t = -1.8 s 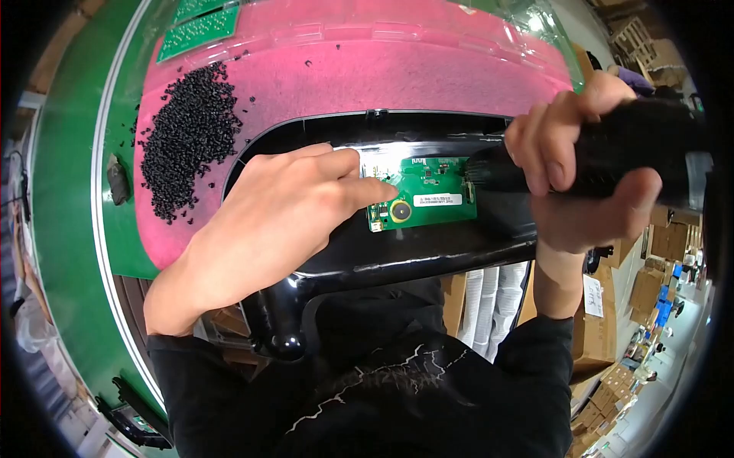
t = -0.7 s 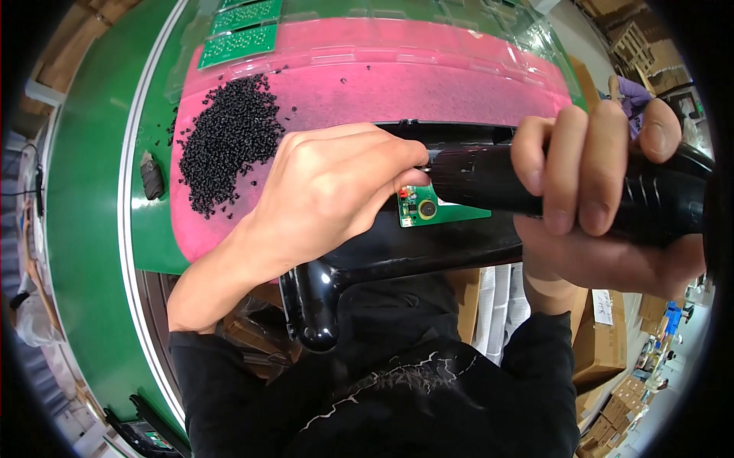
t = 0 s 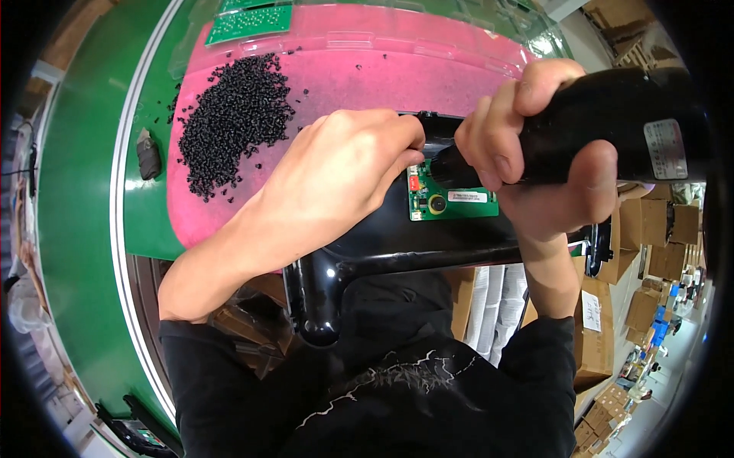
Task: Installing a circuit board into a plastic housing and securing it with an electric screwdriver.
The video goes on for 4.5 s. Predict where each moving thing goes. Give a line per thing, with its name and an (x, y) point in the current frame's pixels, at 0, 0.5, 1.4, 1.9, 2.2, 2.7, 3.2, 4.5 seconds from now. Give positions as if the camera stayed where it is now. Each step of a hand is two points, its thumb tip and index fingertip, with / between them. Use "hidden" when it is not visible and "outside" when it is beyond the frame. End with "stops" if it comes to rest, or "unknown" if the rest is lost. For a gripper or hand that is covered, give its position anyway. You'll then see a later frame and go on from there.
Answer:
black electric screwdriver: (573, 132) (558, 103) (586, 207) (588, 237) (584, 229) (581, 204) (572, 210) (609, 204)
left hand: (410, 152)/(405, 144) (412, 168)/(406, 154) (419, 201)/(413, 182) (428, 226)/(425, 194) (428, 209)/(430, 186) (419, 158)/(428, 147) (416, 179)/(418, 164) (386, 122)/(402, 100)
right hand: (629, 159)/(509, 83) (592, 121)/(488, 70) (671, 315)/(614, 178) (680, 349)/(672, 227) (686, 326)/(656, 207) (670, 260)/(576, 159) (628, 319)/(529, 153) (669, 243)/(609, 162)

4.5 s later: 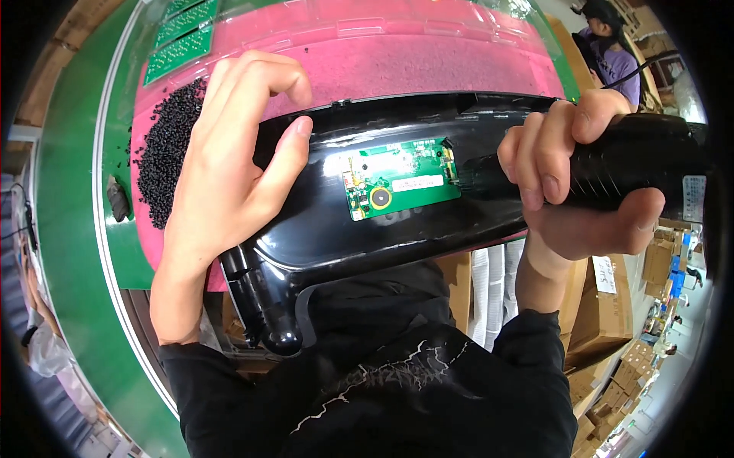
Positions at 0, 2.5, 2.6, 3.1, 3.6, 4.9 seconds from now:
black electric screwdriver: (596, 163) (499, 54) stops
black plastic housing: (407, 223) (67, 193) (66, 210) (83, 328) stops
black plastic housing: hidden (506, 261) (515, 260) (546, 278) (555, 270) (419, 151)
green circuit board: (179, 54) (179, 54) (179, 54) (179, 54) (179, 54) (192, 43)
left hand: (297, 122)/(299, 95) (39, 223)/(37, 199) (40, 214)/(38, 185) (137, 262)/(145, 248) (444, 346)/(475, 284) (243, 201)/(253, 188)
right hand: (679, 214)/(579, 108) (531, 283)/(521, 276) (541, 289)/(531, 279) (576, 325)/(575, 322) (617, 319)/(617, 287) (195, 32)/(194, 25)

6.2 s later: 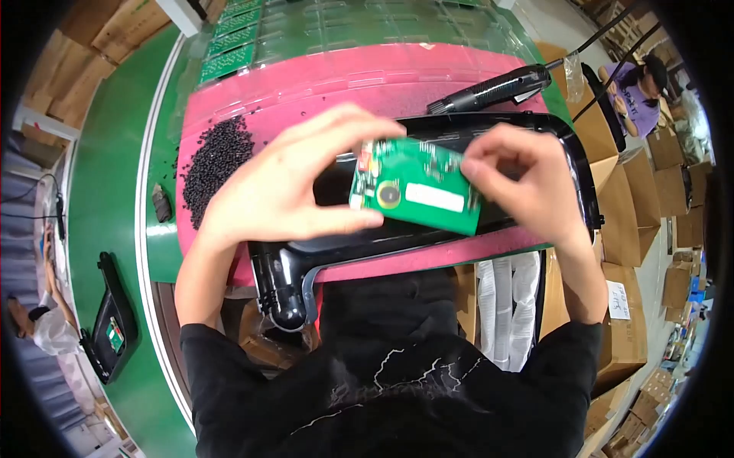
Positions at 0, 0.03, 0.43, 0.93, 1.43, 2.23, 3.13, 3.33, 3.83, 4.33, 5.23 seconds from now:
black electric screwdriver: (491, 92) (491, 92) (491, 92) (491, 92) (491, 92) (491, 92) (434, 50) (391, 81) (363, 107) (345, 88) (380, 61)
green circuit board: (416, 185) (415, 194) (395, 194) (392, 172) (393, 170) (349, 174) (349, 174) (349, 174) (349, 174) (349, 174) (337, 157)
left hand: (366, 214)/(395, 130) (365, 222)/(398, 144) (346, 222)/(373, 160) (349, 214)/(358, 152) (352, 208)/(361, 149) (323, 173)/(316, 134) (306, 145)/(302, 137) (317, 162)/(315, 155) (311, 171)/(308, 163) (299, 155)/(292, 145) (314, 178)/(305, 173)
right hand: (468, 166)/(467, 155) (470, 174)/(466, 170) (443, 242)/(436, 164) (442, 197)/(439, 144) (441, 198)/(437, 142) (481, 134)/(489, 75) outside outside (512, 53)/(436, 7) (438, 53)/(371, 23) (395, 29)/(369, 42)

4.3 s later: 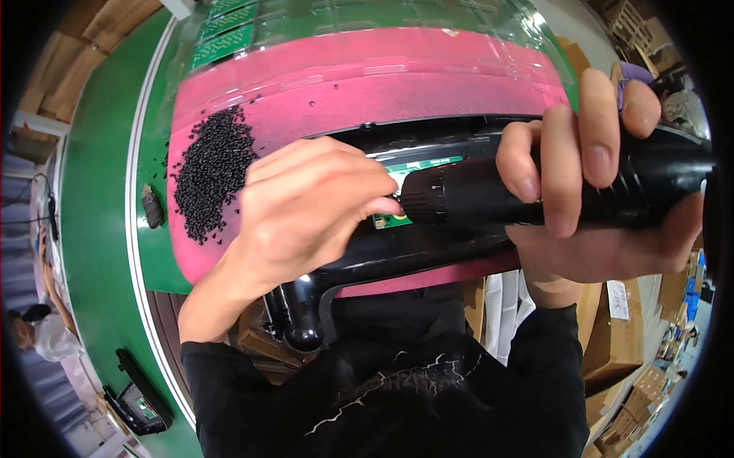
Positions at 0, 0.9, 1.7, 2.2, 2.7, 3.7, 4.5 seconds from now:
black electric screwdriver: (556, 185) (569, 119) (515, 124) (477, 101) (445, 91) (418, 55) (456, 126)
green circuit board: (407, 189) (418, 182) (367, 172) stops
left hand: (387, 195)/(381, 184) (385, 207)/(369, 196) (347, 152)/(357, 137) (281, 89)/(288, 71) (275, 83)/(271, 109) (267, 89)/(264, 85) (318, 169)/(308, 147)
right hand: (680, 261)/(641, 133) (617, 107)/(532, 62) (681, 188)/(572, 15) (566, 79)/(411, 20) (461, 60)/(359, 42) (332, 35)/(303, 39) (629, 127)/(473, 21)

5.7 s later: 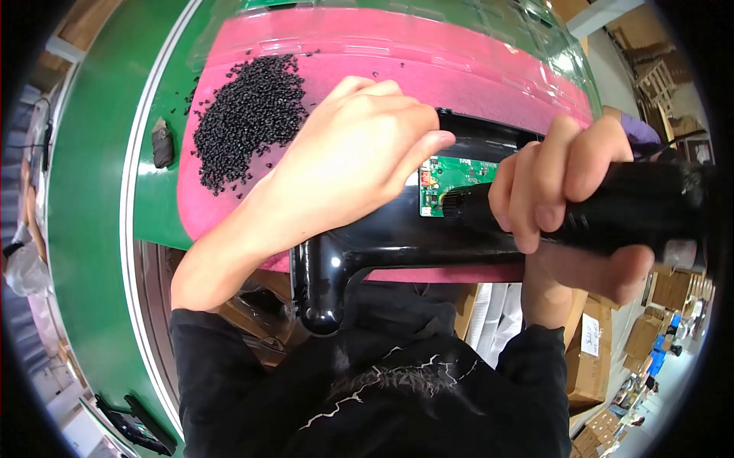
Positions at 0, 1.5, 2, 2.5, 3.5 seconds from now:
black electric screwdriver: (579, 206) (655, 268) (653, 214) (584, 119) (590, 111)
black plastic housing: (447, 229) (447, 229) (440, 224) (488, 143) hidden
green circuit board: (459, 187) (459, 187) (434, 191) (391, 135) hidden
white foam wrapping sheet: hidden hidden hidden (558, 365) (506, 318)
left hand: (437, 142)/(417, 140) (472, 265)/(502, 113) (407, 97)/(410, 83) (405, 127)/(401, 93) (44, 145)/(43, 141)
right hand: (642, 324)/(585, 184) (684, 337)/(675, 246) (644, 257)/(625, 205) (642, 129)/(615, 131) (503, 283)/(515, 284)

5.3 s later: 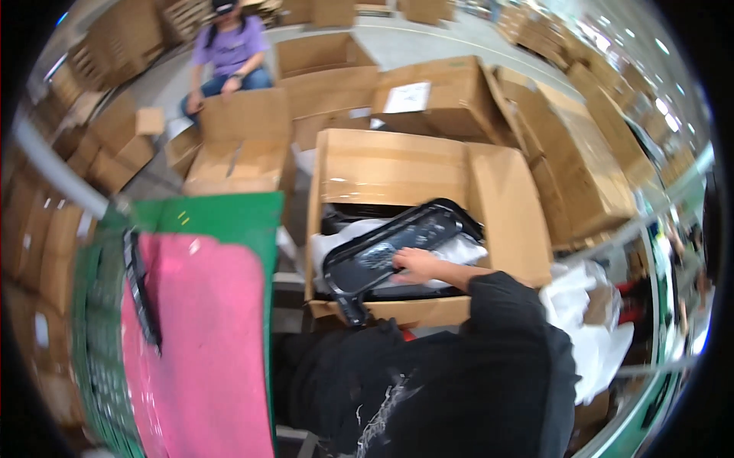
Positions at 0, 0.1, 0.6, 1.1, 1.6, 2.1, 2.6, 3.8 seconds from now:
black plastic housing: (399, 246) (404, 246) (321, 131) (208, 407) (214, 401) (243, 404) stops
green circuit board: hidden hidden hidden (82, 309) (92, 270) (135, 441) outside (184, 435)
left hand: outside outside outside (198, 432)/(181, 422) (194, 434)/(179, 421) (173, 438)/(124, 441) (208, 448)/(158, 436) (233, 448)/(196, 434)
right hand: (400, 276)/(404, 266) (412, 273)/(412, 263) (356, 197)/(364, 198) (124, 316)/(117, 307) (114, 248)/(102, 248) (132, 391)/(121, 402) (169, 389)/(153, 387) (218, 391)/(183, 389)

